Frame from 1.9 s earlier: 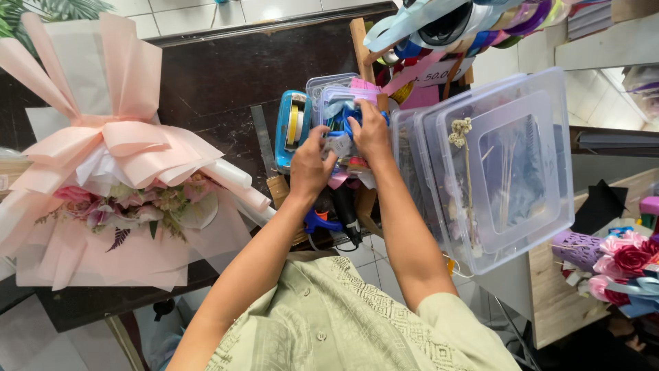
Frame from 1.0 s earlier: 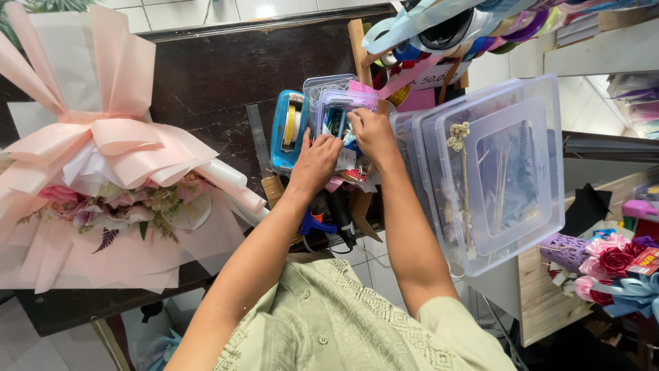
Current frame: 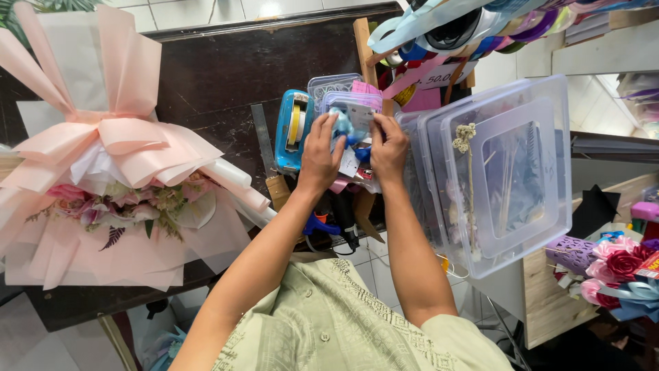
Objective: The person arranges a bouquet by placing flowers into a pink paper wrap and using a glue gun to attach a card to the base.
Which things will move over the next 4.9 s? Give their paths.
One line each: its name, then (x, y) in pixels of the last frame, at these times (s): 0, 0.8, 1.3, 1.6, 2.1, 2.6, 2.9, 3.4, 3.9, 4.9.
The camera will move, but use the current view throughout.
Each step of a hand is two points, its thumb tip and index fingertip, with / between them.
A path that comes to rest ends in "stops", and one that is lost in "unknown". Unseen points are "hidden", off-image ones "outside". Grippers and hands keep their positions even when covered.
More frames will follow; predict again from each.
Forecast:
small purple plastic box: (350, 126) (350, 126) (350, 126) (350, 126) (350, 126) (350, 126) (350, 126) (350, 126) (347, 132) (344, 143)
small white printed card: (357, 116) (358, 139) (331, 136) (328, 137) (327, 138) (327, 138) (321, 137) (335, 148) (333, 148) hidden
left hand: (344, 141)/(340, 118) (344, 142)/(345, 134) (333, 148)/(329, 142) (328, 145)/(325, 141) (328, 147)/(324, 144) (329, 147)/(325, 144) (319, 146)/(317, 143) (331, 154)/(329, 152) (331, 155)/(327, 153) (349, 174)/(345, 174)
right hand: (371, 126)/(369, 124) (369, 146)/(369, 151) (349, 119)/(340, 101) (345, 114)/(341, 109) (362, 130)/(361, 131) (357, 124)/(348, 108) (338, 157)/(335, 151) (344, 111)/(331, 109) (343, 122)/(334, 122) (361, 149)/(351, 136)

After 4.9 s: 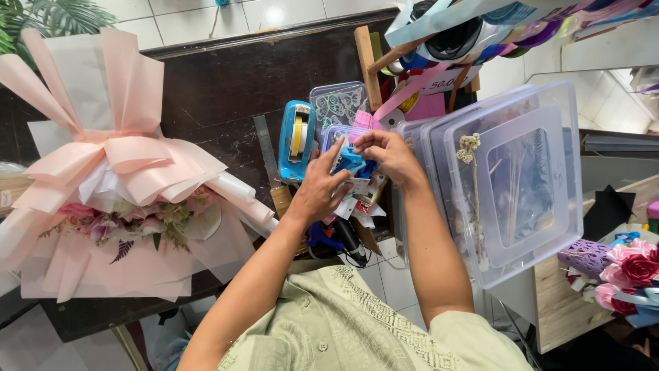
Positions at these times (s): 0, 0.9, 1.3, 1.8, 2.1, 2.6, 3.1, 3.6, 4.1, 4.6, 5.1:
bunch of blue ribbon and paper scraps: (351, 163) (344, 175) (343, 177) (344, 179) (343, 178) (343, 180) (344, 182) (346, 181) (347, 182) (350, 185) (356, 185)
small clear sticker label: hidden hidden hidden hidden hidden hidden hidden hidden hidden (350, 154) (375, 174)
left hand: (353, 187)/(349, 186) (349, 200)/(342, 196) (349, 202)/(342, 198) (348, 201)/(341, 197) (348, 201)/(341, 196) (348, 202)/(341, 196) (348, 202)/(341, 197) (347, 201)/(341, 197) (348, 201)/(342, 197) (350, 198)/(343, 192) (334, 184)/(321, 159)
right hand: (365, 161)/(354, 149) (344, 166)/(334, 147) (348, 167)/(336, 153) (346, 150)/(336, 139) (350, 152)/(334, 143) (346, 152)/(343, 151) (351, 147)/(351, 153) (354, 147)/(343, 145) (347, 145)/(343, 147) (364, 159)/(360, 155) (360, 182)/(364, 178)

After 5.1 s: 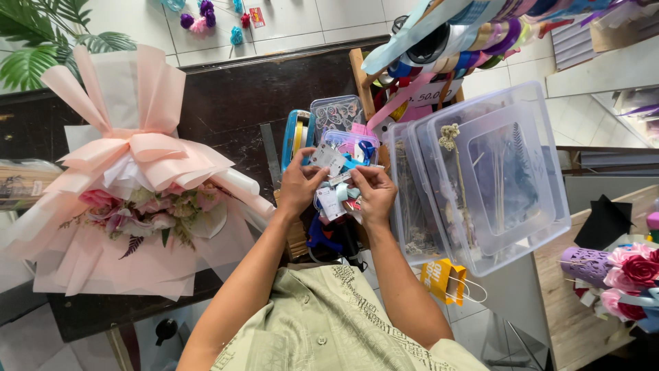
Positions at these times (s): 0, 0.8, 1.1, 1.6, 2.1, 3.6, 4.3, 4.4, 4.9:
small purple plastic box: (347, 165) (346, 169) (346, 155) (345, 127) stops
small white printed card: (327, 159) (303, 186) (308, 181) (301, 170) (232, 212) (257, 217) (226, 237) (220, 241) (211, 244)
small clear sticker label: (369, 169) hidden hidden (319, 168) (260, 215) (337, 229) (259, 216) (249, 215) (208, 232)
left hand: (331, 177)/(319, 155) (320, 194)/(310, 198) (323, 193)/(316, 197) (319, 180)/(312, 181) (250, 221)/(248, 223) (264, 233)/(262, 226) (221, 241)/(217, 226) (214, 241)/(208, 229) (205, 232)/(206, 225)
right hand: (355, 176)/(359, 173) (360, 218)/(354, 223) (358, 200)/(353, 202) (361, 171)/(357, 173) (269, 204)/(269, 202) (342, 237)/(349, 243) (264, 221)/(270, 212) (255, 224)/(261, 216) (211, 239)/(219, 233)

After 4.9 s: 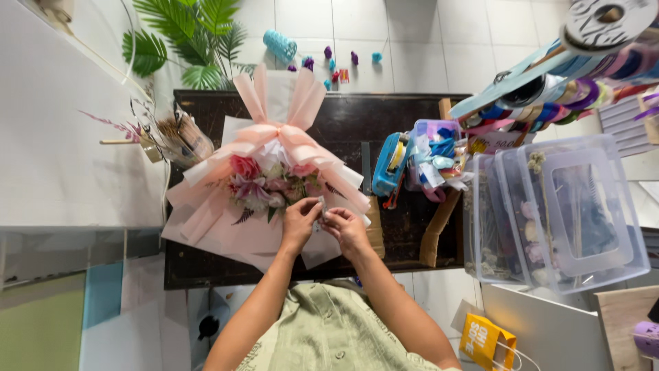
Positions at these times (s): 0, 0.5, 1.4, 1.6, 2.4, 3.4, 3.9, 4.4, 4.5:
small clear sticker label: (322, 209) (303, 201) (285, 202) (291, 205) (334, 209) (290, 226) (272, 230) (256, 237) (256, 236)
left hand: (323, 207)/(323, 203) (303, 209)/(304, 205) (289, 207)/(288, 205) (294, 210)/(293, 206) (332, 216)/(331, 216) (295, 233)/(285, 230) (257, 241)/(263, 232) (246, 240)/(257, 231) (246, 239)/(257, 230)
right hand: (323, 216)/(327, 214) (303, 202)/(306, 198) (287, 213)/(288, 204) (292, 209)/(294, 206) (385, 219)/(388, 219) (296, 228)/(298, 229) (285, 225)/(284, 224) (264, 244)/(265, 242) (264, 244)/(266, 244)

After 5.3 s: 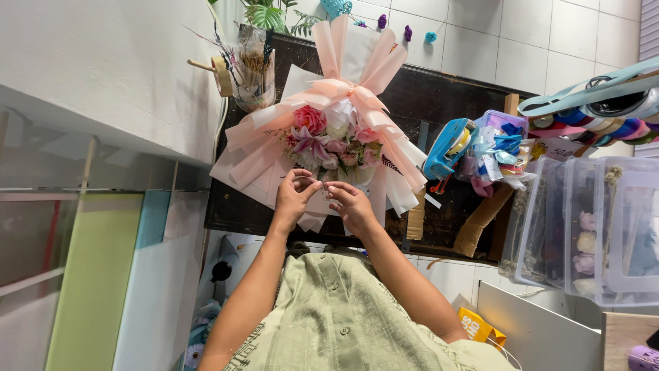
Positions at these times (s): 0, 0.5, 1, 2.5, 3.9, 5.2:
small clear sticker label: (322, 185) (323, 184) (335, 191) (343, 213) (326, 210) (320, 211)
left hand: (324, 187)/(313, 179) (325, 202)/(313, 190) (328, 199)/(319, 191) (271, 202)/(267, 204) (314, 233)/(313, 204) (315, 209)/(311, 210)
right hand: (329, 193)/(326, 188) (331, 192)/(329, 183) (345, 187)/(344, 189) (354, 209)/(354, 210) (334, 209)/(334, 211) (331, 209)/(329, 211)

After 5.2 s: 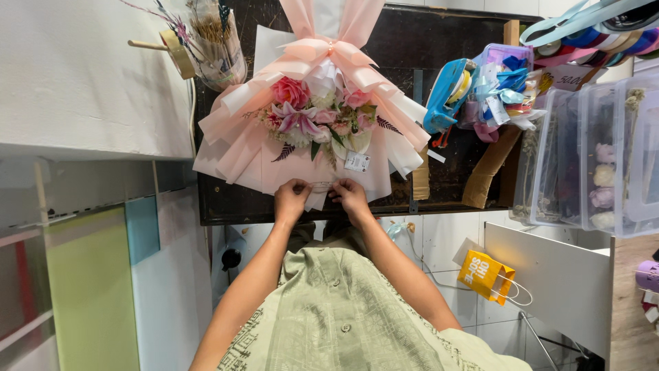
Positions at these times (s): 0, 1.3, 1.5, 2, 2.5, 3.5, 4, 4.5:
small clear sticker label: (321, 188) (278, 187) (278, 188) (277, 189) (278, 188) (272, 189) stops
left hand: (316, 187)/(311, 187) (270, 187)/(268, 189) (270, 190)/(267, 191) (270, 189)/(268, 191) (265, 191)/(266, 193) (296, 202)/(287, 193) (296, 195)/(299, 200) (265, 186)/(272, 189)
right hand: (332, 183)/(330, 186) (289, 185)/(293, 189) (287, 185)/(292, 188) (287, 187)/(292, 190) (287, 187)/(293, 190) (284, 186)/(286, 189) (276, 185)/(281, 189) (280, 190)/(286, 192)

